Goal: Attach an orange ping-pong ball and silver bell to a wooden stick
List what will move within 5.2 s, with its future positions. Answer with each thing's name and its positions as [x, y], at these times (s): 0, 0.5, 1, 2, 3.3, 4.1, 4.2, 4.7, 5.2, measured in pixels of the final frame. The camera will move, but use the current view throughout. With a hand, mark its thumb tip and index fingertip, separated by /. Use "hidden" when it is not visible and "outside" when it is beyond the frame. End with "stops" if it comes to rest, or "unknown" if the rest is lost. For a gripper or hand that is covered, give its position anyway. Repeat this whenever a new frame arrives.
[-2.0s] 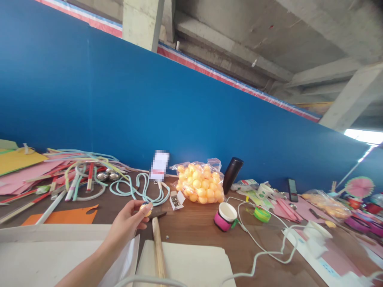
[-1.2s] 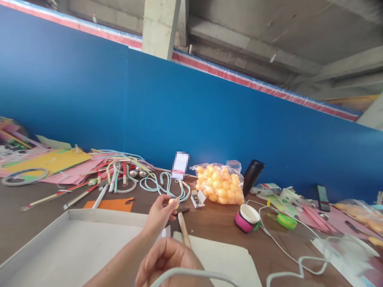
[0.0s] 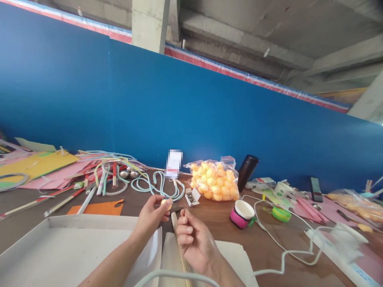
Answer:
orange ping-pong ball with silver bell: [166, 205] [171, 204] [186, 214] [193, 210] [187, 213] stops
left hand: [171, 199]/[167, 200] [170, 200]/[171, 197] [181, 215]/[182, 203] [181, 221]/[184, 225] [182, 208]/[183, 209] [183, 209]/[181, 215] [182, 209]/[181, 215] [182, 209]/[179, 215] [182, 211]/[185, 211]
right hand: [187, 212]/[182, 212] [203, 205]/[203, 199] [194, 208]/[190, 204] [199, 206]/[195, 203] [194, 210]/[190, 201] stops

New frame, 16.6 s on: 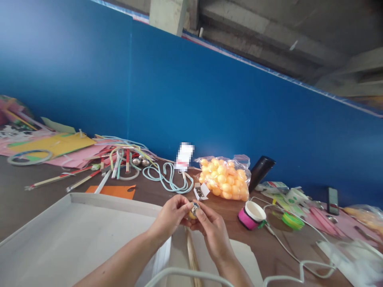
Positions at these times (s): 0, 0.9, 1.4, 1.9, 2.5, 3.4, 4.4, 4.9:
orange ping-pong ball with silver bell: [194, 210] [196, 208] [196, 211] [177, 192] [174, 187] [176, 189] stops
small hammer with wooden handle: [192, 249] [192, 249] [192, 249] [186, 224] [200, 210] [194, 211] [198, 212] [195, 214]
left hand: [194, 201]/[188, 207] [193, 201]/[196, 201] [197, 205]/[197, 207] [177, 187]/[177, 187] [172, 184]/[171, 185] [174, 184]/[175, 180] [175, 185]/[174, 185] [175, 185]/[173, 186]
right hand: [199, 209]/[194, 201] [203, 206]/[197, 196] [195, 212]/[194, 200] [186, 237]/[187, 219] [195, 214]/[194, 212] [195, 219]/[195, 201] stops

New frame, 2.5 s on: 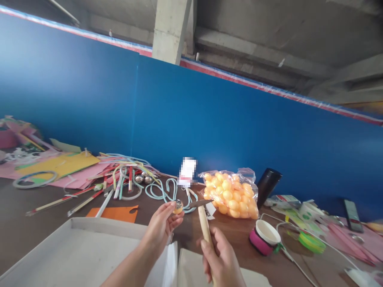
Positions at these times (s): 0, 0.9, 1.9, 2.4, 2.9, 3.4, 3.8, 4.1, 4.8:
small hammer with wooden handle: [207, 235] [202, 238] [206, 238] [202, 241] stops
right hand: [202, 238]/[200, 236] [202, 246]/[201, 223] stops

